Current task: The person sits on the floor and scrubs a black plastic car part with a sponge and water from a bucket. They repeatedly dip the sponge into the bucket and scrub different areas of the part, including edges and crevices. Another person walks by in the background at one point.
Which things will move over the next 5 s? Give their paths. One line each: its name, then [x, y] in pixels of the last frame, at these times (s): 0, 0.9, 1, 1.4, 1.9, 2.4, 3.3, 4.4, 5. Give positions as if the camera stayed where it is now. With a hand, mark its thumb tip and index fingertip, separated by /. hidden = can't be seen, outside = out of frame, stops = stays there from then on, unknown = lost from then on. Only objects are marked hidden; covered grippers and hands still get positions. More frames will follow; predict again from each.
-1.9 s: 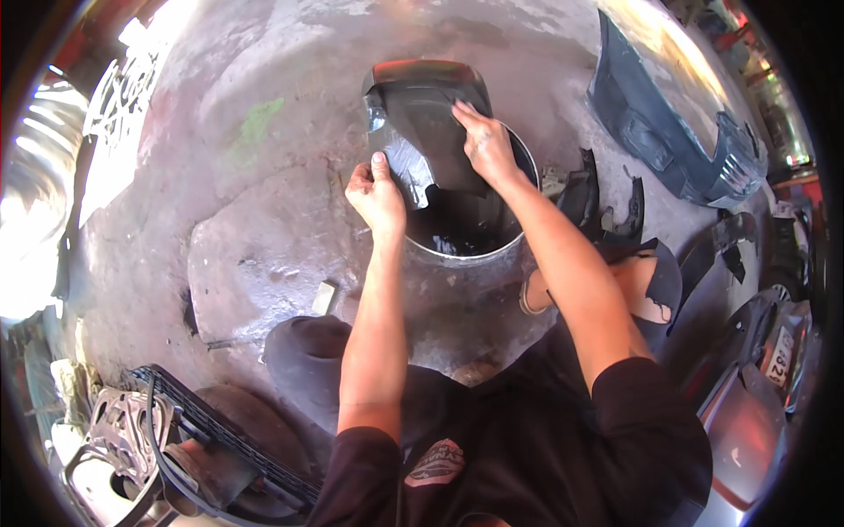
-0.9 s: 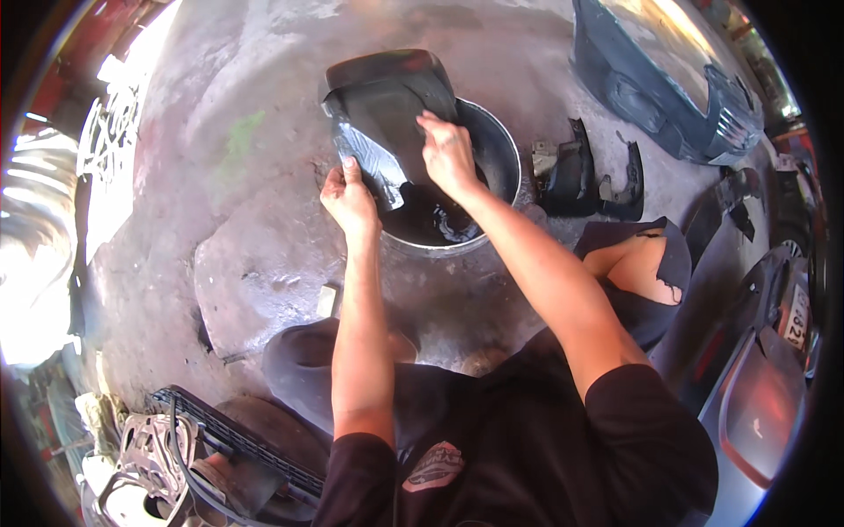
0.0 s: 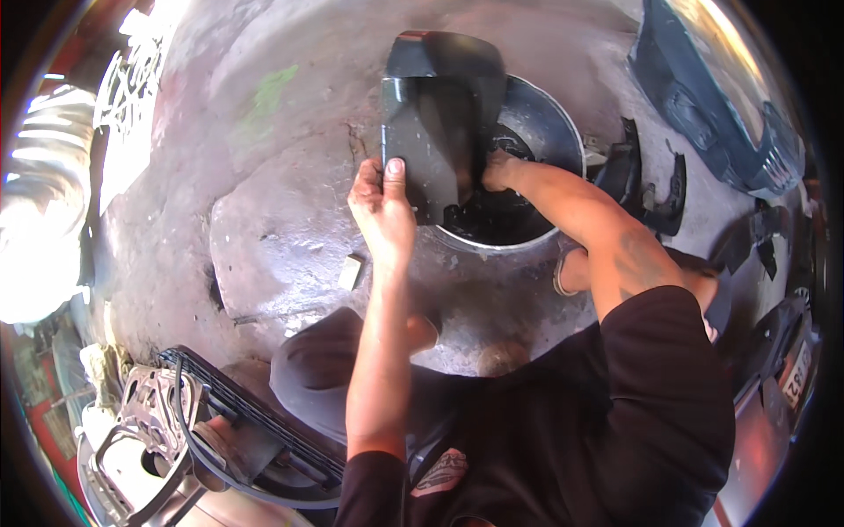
black plastic car part: [439, 119] [444, 113] [458, 110] [445, 119] [450, 113] [454, 112] [441, 129] [471, 65] [458, 50]
grey cloth rag: hidden [461, 118] [420, 122] [416, 116] [438, 136] [451, 153] [423, 98] [511, 108] [522, 115]
left hand: [395, 157]/[397, 168] [414, 161]/[417, 145] [414, 163]/[416, 147] [407, 164]/[407, 148] [403, 163]/[410, 147] [412, 157]/[413, 148] [412, 157]/[406, 139] [474, 134]/[462, 107] [493, 153]/[470, 113]
right hand: [492, 183]/[490, 181] [479, 153]/[465, 140] [436, 147]/[439, 132] [429, 128]/[430, 122] [427, 196]/[439, 189] [438, 207]/[446, 184] [431, 102]/[433, 80] [516, 110]/[518, 100] [550, 129]/[558, 124]

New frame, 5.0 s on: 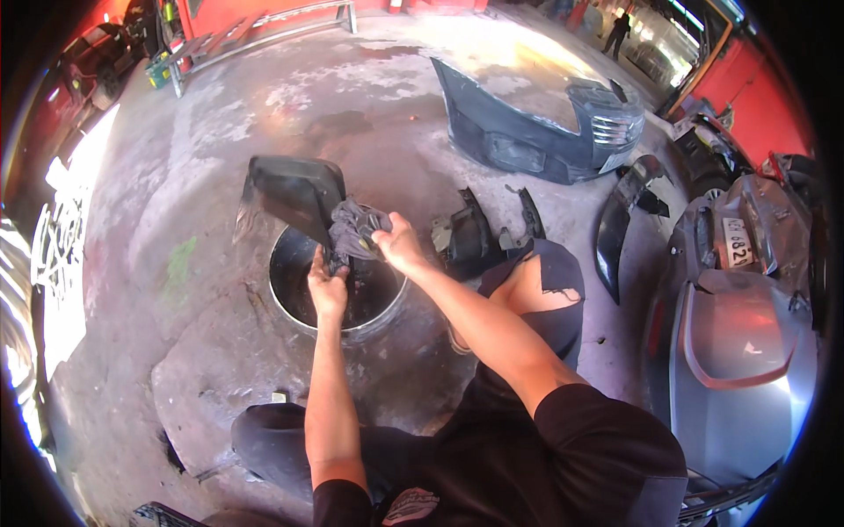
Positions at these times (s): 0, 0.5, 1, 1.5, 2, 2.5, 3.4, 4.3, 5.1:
black plastic car part: [298, 200] [283, 191] [282, 203] [299, 186] [320, 195] [331, 213] [353, 254] stops
grey cloth rag: [355, 231] [347, 250] hidden hidden hidden hidden hidden hidden hidden
yellow and black sanding pad: hidden hidden hidden hidden [366, 233] [388, 237] [380, 212] [344, 243] [338, 230]
left hand: [344, 267]/[320, 245] [318, 267]/[300, 249] [325, 274]/[306, 256] [329, 275]/[308, 243] [339, 277]/[321, 245] [363, 293]/[352, 261] [381, 329]/[363, 295] [333, 241]/[335, 232] [352, 237]/[336, 231]
right hand: [378, 231]/[384, 225] [377, 249]/[372, 239] [348, 264]/[345, 260] [364, 289]/[356, 286] [374, 223]/[366, 213] [392, 227]/[385, 227] [391, 202]/[375, 198] [363, 246]/[343, 220] [360, 230]/[346, 206]

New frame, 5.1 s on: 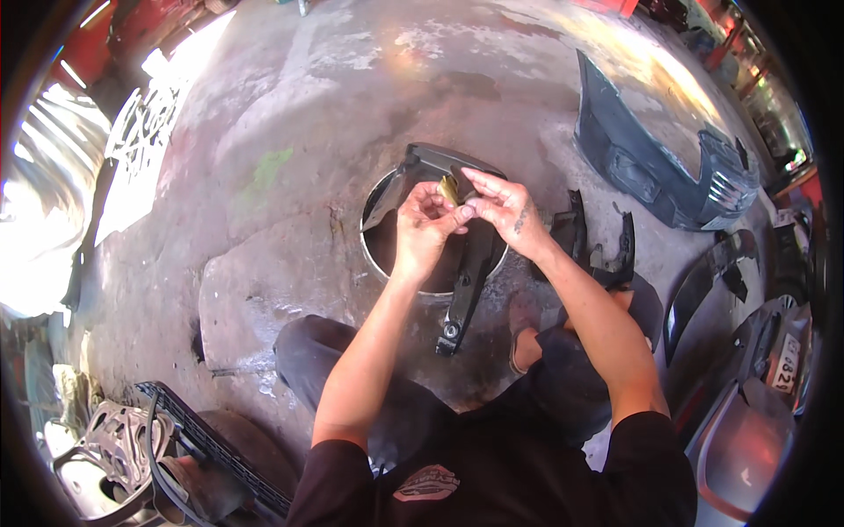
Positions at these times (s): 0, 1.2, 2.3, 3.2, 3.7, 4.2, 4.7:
black plastic car part: [468, 227] [468, 227] [468, 227] [458, 204] [462, 207] [455, 209] [410, 208]
yellow and black sanding pad: [451, 191] [455, 201] [459, 161] [427, 137] [471, 134] [490, 159] [510, 166]
left hand: [465, 203]/[449, 191] [429, 200]/[422, 194] [369, 209]/[352, 218] [463, 236]/[442, 223] [460, 219]/[439, 203] [446, 255]/[425, 218] [397, 213]/[389, 187]
right hand: [474, 199]/[466, 169] [480, 189]/[478, 192] [451, 160]/[453, 155] [426, 144]/[420, 141] [468, 146]/[463, 137] [496, 165]/[492, 161] [514, 175]/[509, 167]

